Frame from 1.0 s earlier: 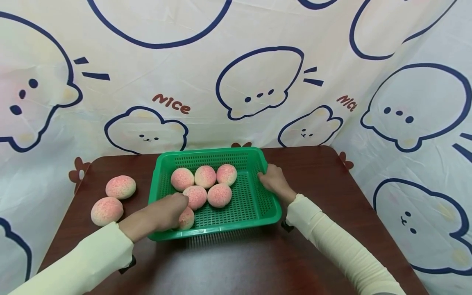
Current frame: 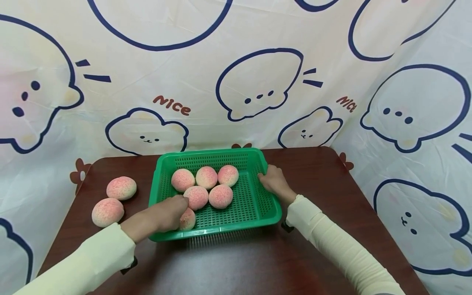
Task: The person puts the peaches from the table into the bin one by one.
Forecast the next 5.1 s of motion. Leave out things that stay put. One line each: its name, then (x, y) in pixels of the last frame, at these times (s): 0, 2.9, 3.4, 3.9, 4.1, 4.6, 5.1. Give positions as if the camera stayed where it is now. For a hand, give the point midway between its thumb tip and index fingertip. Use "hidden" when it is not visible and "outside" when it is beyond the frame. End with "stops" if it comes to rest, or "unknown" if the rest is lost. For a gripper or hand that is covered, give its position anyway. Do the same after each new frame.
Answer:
pink and yellow peach: (122, 188) (126, 188) (128, 179) (130, 168) (131, 166) (150, 167) (170, 176)
left hand: (179, 218) (124, 186) unknown

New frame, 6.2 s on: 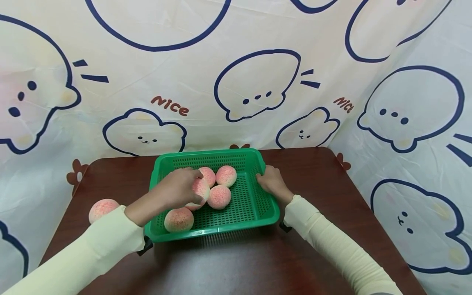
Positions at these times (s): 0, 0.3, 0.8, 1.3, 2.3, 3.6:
pink and yellow peach: (197, 193) (201, 199) (206, 205) (208, 211) (210, 214) (211, 215)
left hand: (199, 190) (203, 196) (207, 204) (206, 212) stops

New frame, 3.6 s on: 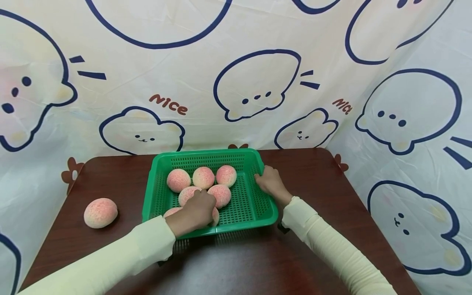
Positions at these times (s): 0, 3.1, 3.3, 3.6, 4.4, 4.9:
pink and yellow peach: (100, 213) hidden hidden hidden (121, 186) (132, 179)

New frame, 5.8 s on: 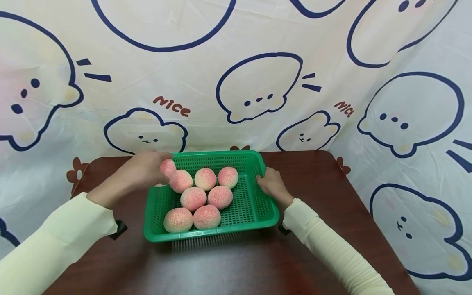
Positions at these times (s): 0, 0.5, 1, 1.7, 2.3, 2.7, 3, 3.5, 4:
pink and yellow peach: (164, 172) (182, 176) (203, 181) (221, 195) (233, 207) (234, 212) (233, 213) (234, 215) hidden
left hand: (166, 169) (184, 173) (200, 179) (219, 192) (233, 207) (234, 214) (237, 215) (237, 217) unknown

